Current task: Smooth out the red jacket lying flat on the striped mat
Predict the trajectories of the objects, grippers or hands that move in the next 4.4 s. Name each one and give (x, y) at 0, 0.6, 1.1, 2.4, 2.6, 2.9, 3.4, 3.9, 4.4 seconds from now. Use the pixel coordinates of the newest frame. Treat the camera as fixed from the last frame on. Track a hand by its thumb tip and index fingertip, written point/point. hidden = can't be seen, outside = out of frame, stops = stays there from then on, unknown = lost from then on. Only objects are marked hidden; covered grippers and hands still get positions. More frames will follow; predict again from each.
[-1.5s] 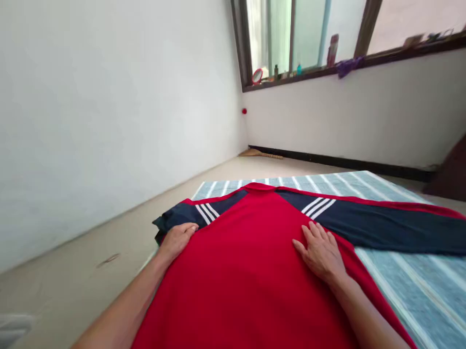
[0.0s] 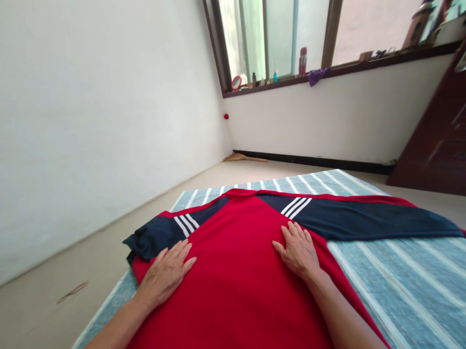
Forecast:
red jacket with navy sleeves: (237, 267) (236, 263) (239, 261) stops
left hand: (191, 261)/(192, 247) (271, 231)/(271, 223) (292, 228)/(290, 216) (277, 209)/(267, 200) (272, 207)/(260, 197) (263, 207)/(253, 200) (252, 209)/(241, 204) (245, 210)/(231, 205) (241, 212)/(230, 206)
right hand: (276, 242)/(282, 228) (282, 237)/(286, 226) (300, 225)/(293, 219) (293, 231)/(287, 230) (292, 232)/(287, 232) (292, 231)/(287, 235) stops

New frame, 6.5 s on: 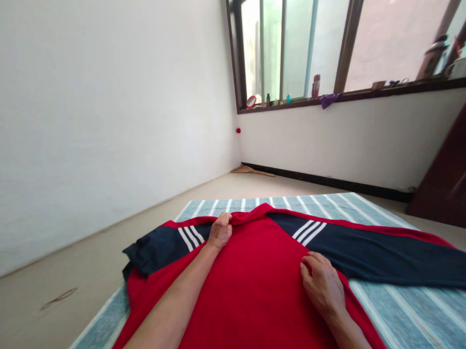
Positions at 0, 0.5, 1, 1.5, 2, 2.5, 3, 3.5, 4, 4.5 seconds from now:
left hand: (227, 226)/(234, 222) (234, 213)/(231, 209) (264, 207)/(260, 205) (265, 200)/(261, 202) (264, 196)/(260, 199) (260, 201)/(256, 200) (260, 200)/(257, 199) (234, 209)/(231, 207) (232, 208)/(228, 207) (227, 220)/(223, 216)

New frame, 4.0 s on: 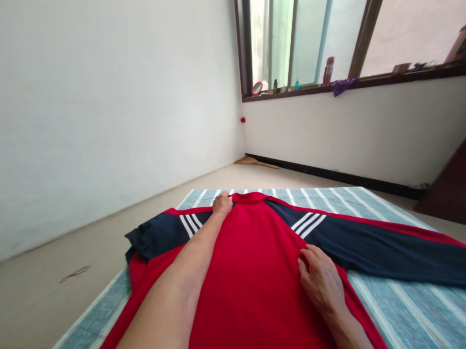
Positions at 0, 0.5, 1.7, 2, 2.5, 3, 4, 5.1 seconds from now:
left hand: (233, 198)/(229, 197) (228, 209)/(223, 205) (210, 219)/(205, 222) (202, 225)/(206, 225) (218, 225)/(217, 218) (228, 231)/(223, 221) (288, 244)/(285, 230) (294, 244)/(289, 230)
right hand: (303, 260)/(298, 255) (303, 259)/(298, 255) (303, 258)/(298, 256) (303, 258)/(298, 255) (303, 257)/(298, 254) (304, 257)/(298, 256) (322, 254)/(319, 257) (324, 245)/(319, 246)

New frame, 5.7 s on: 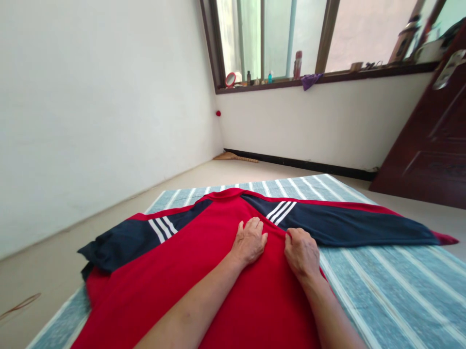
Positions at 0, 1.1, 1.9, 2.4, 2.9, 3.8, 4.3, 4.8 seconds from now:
right hand: (290, 235)/(286, 237) (299, 230)/(299, 228) (300, 225)/(297, 227) (296, 223)/(295, 223) (270, 216)/(270, 215) (269, 211)/(268, 213) (265, 198)/(262, 199) (264, 201)/(266, 201)

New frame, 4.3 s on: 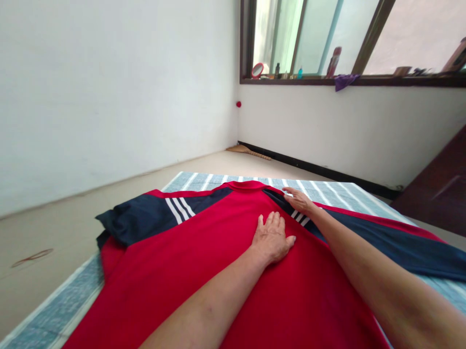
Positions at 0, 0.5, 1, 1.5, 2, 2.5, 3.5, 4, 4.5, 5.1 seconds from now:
red jacket with navy sleeves: (231, 256) (234, 258) (235, 259) (234, 259) (234, 259) (233, 258) (233, 255) (232, 254) (233, 251) (249, 249)
left hand: (296, 236)/(285, 219) (297, 236)/(286, 219) (297, 236)/(286, 219) (297, 236)/(286, 219) (297, 236)/(287, 218) (297, 236)/(290, 220) (298, 237)/(292, 218) (297, 235)/(287, 217) (294, 230)/(285, 214) (260, 235)/(260, 225)
right hand: (286, 195)/(283, 195) (285, 198)/(287, 198) (284, 209)/(287, 208) unknown

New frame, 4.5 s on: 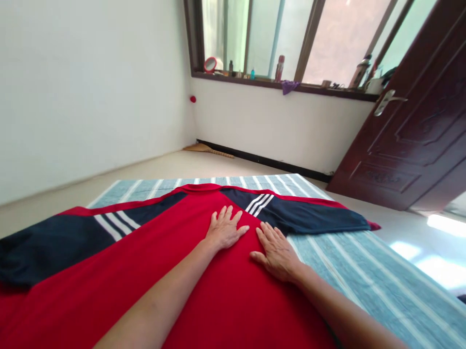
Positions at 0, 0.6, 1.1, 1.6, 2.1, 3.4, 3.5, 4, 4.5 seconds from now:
red jacket with navy sleeves: (186, 262) (202, 255) (216, 258) (216, 274) (219, 288) outside outside outside outside
left hand: (247, 226)/(239, 213) (214, 238)/(215, 229) unknown
right hand: (248, 255)/(255, 231) (249, 245)/(256, 224) (249, 267)/(260, 236) (263, 315)/(270, 268) (271, 327)/(274, 275) unknown

